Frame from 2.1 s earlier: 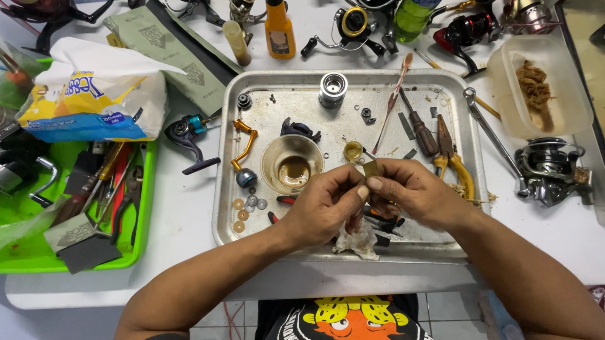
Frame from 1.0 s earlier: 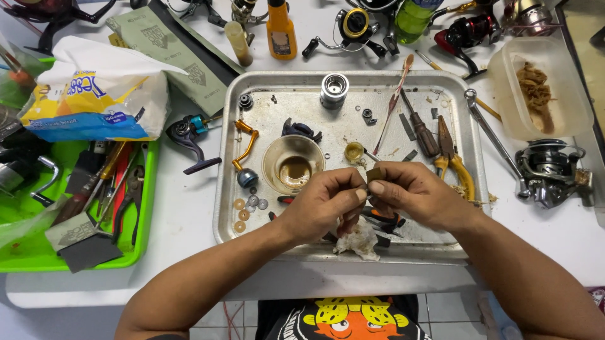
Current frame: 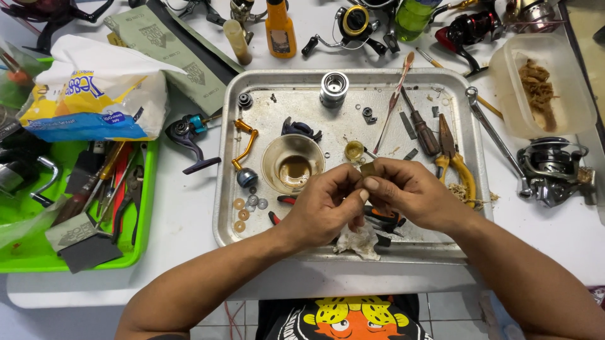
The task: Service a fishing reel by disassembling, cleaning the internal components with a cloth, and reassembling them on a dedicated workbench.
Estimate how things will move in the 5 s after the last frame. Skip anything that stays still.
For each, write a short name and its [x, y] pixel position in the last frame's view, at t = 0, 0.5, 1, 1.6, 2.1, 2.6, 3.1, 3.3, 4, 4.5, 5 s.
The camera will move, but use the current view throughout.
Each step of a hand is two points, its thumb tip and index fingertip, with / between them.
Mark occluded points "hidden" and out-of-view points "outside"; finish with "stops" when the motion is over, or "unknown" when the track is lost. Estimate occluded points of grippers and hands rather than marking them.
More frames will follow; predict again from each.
olive-brown sandpaper piece: [369, 169] [368, 168] [369, 171] [375, 171] [383, 166] [378, 168] [375, 159] [367, 167] [364, 173] [367, 174] [365, 179]
left hand: [368, 195]/[366, 200] [370, 197]/[369, 201] [365, 193]/[364, 199] [362, 187]/[363, 194] [364, 200]/[370, 194] [369, 198]/[368, 194] [363, 182]/[361, 192] [369, 188]/[365, 197] [372, 194]/[368, 204] stops
right hand: [367, 180]/[368, 199] [367, 179]/[368, 199] [366, 181]/[365, 197] [372, 178]/[366, 190] [381, 178]/[374, 198] [375, 181]/[373, 193] [381, 166]/[378, 197] [372, 177]/[374, 198] [371, 183]/[365, 204] [375, 186]/[372, 197] [369, 187]/[373, 204]

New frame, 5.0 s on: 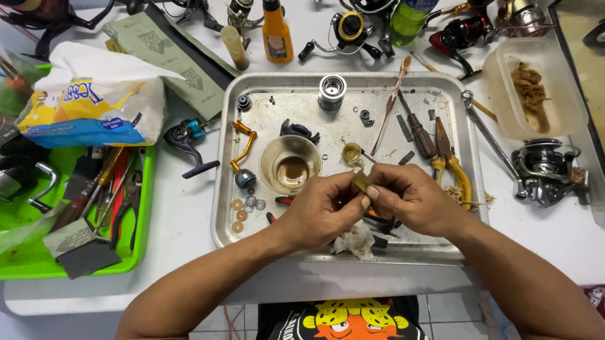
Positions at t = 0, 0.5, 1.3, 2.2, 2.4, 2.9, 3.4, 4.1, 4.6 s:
olive-brown sandpaper piece: [362, 181] [361, 185] [360, 176] [366, 178] [365, 176] [359, 174] [376, 162] [374, 162] [364, 177]
left hand: [370, 197]/[365, 209] [369, 203]/[373, 206] [368, 195]/[367, 205] [362, 191]/[362, 200] [361, 191]/[360, 200] [364, 188]/[365, 199] [357, 188]/[358, 199] [358, 186]/[360, 196] [366, 196]/[363, 206]
right hand: [366, 189]/[370, 206] [367, 192]/[361, 204] [365, 186]/[360, 197] [365, 187]/[364, 200] [366, 183]/[363, 197] [366, 187]/[364, 190] [382, 172]/[381, 178] [377, 174]/[381, 184] [367, 188]/[362, 196]

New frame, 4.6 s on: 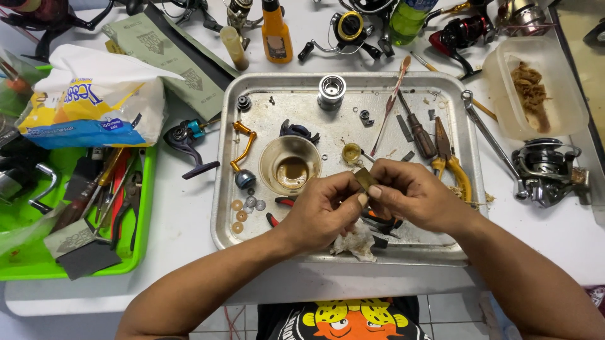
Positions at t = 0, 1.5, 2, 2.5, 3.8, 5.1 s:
olive-brown sandpaper piece: [365, 178] [391, 159] [399, 166] stops
crumpled white tissue: [354, 241] [354, 241] [354, 241] [379, 205] [373, 202] [379, 194]
left hand: [367, 197]/[364, 207] [357, 190]/[347, 203] [348, 187]/[348, 195] [353, 192]/[353, 199] [363, 207]/[362, 213] [368, 200]/[365, 197]
right hand: [368, 189]/[363, 197] [398, 173]/[409, 182] [367, 233]/[362, 213] [393, 206]/[382, 203] [373, 201]/[368, 199] [380, 198]/[373, 193]

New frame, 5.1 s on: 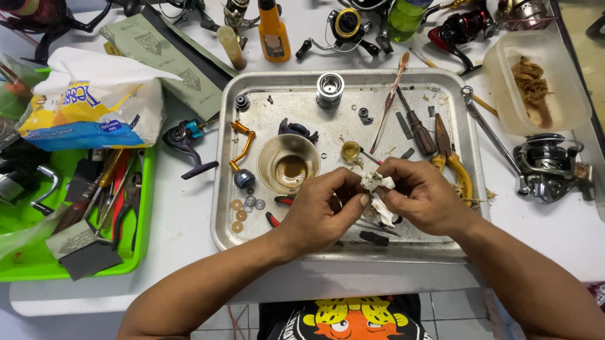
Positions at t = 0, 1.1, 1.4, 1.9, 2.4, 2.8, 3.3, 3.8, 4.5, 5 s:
small rectangular metal reel part: hidden hidden hidden hidden hidden [345, 174] [285, 124] [244, 114] [339, 114] [330, 116]
crumpled white tissue: [377, 192] [377, 192] [374, 187] [380, 194] [372, 195] [368, 204] [347, 224] [339, 229] stops
left hand: [366, 197]/[363, 195] [373, 209]/[367, 210] [373, 207]/[364, 213] [371, 206]/[363, 200] [364, 195]/[364, 192] [336, 175]/[341, 177] [274, 132]/[277, 127] [236, 116]/[234, 121] [334, 115]/[330, 124] [325, 117]/[318, 129]
right hand: [378, 196]/[371, 190] [378, 184]/[371, 197] [381, 184]/[373, 191] [380, 189]/[373, 196] [372, 187]/[364, 192] [372, 195]/[372, 205] [353, 222]/[355, 214] [410, 170]/[408, 161] [448, 105]/[453, 99] [435, 114]/[437, 111]

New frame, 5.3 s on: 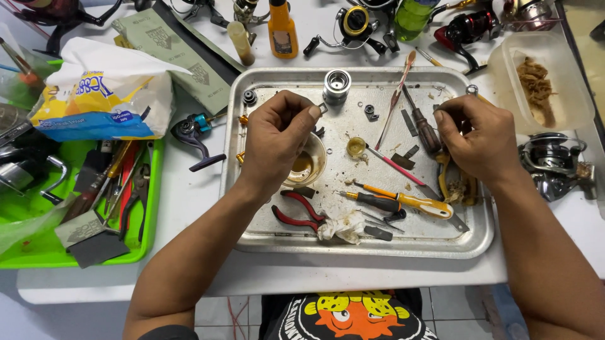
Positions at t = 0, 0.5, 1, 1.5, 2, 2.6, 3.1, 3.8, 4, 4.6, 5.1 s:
small rectangular metal reel part: [322, 108] [313, 106] [310, 104] [285, 91] [251, 85] [285, 158] [266, 138] [312, 169] [328, 181] [352, 189] [349, 186]
crumpled white tissue: [341, 228] [341, 228] [341, 228] [341, 228] [341, 228] [341, 228] [402, 149] [394, 175] stops
gray-green folded sandpaper piece: [378, 233] [378, 233] [378, 233] [378, 233] [378, 233] [378, 233] [377, 230] [375, 227] [376, 217] [379, 176] [365, 170]
left hand: [318, 110]/[315, 119] [309, 108]/[305, 114] [305, 104]/[302, 113] [278, 93]/[280, 94] [243, 87]/[239, 95] [280, 160]/[274, 161] [261, 139]/[258, 143] [307, 171]/[302, 174] [324, 180]/[323, 183] [347, 189]/[347, 190] [345, 186]/[343, 189]
right hand: [438, 114]/[441, 110] [423, 151]/[418, 135] [410, 135]/[419, 120] [413, 135]/[419, 126] [416, 123]/[425, 103] [362, 216]/[356, 198] [420, 160]/[422, 148] [384, 229]/[397, 225] [389, 220]/[388, 207] [384, 188]/[384, 173] [369, 187]/[367, 180]

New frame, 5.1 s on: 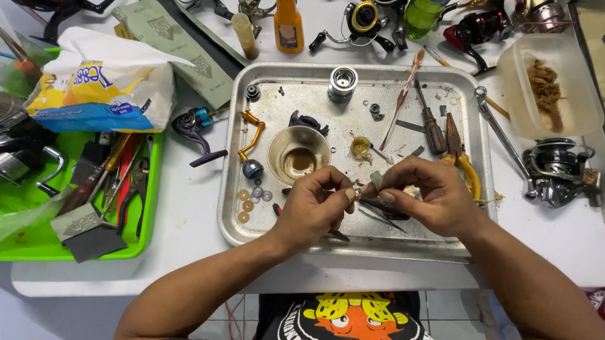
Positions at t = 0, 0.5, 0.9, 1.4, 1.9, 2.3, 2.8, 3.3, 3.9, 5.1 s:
gray-green folded sandpaper piece: [377, 179] [364, 182] [366, 182] [370, 185] [369, 190] [369, 190] [364, 186] [366, 186] [365, 193] [368, 184]
left hand: [353, 193]/[351, 196] [354, 193]/[352, 197] [361, 197]/[361, 198] [363, 197]/[363, 202] [364, 197]/[365, 203] [361, 196]/[362, 200] [364, 197]/[361, 201] [367, 203]/[361, 202] [365, 209]/[363, 207] [362, 199]/[358, 199]
right hand: [379, 195]/[377, 188] [372, 194]/[373, 171] [368, 194]/[365, 194] [368, 199]/[364, 196] [371, 197]/[366, 197] [371, 198]/[364, 198] [369, 194]/[364, 184] [367, 194]/[363, 202] [369, 201]/[366, 215] [371, 190]/[380, 205]

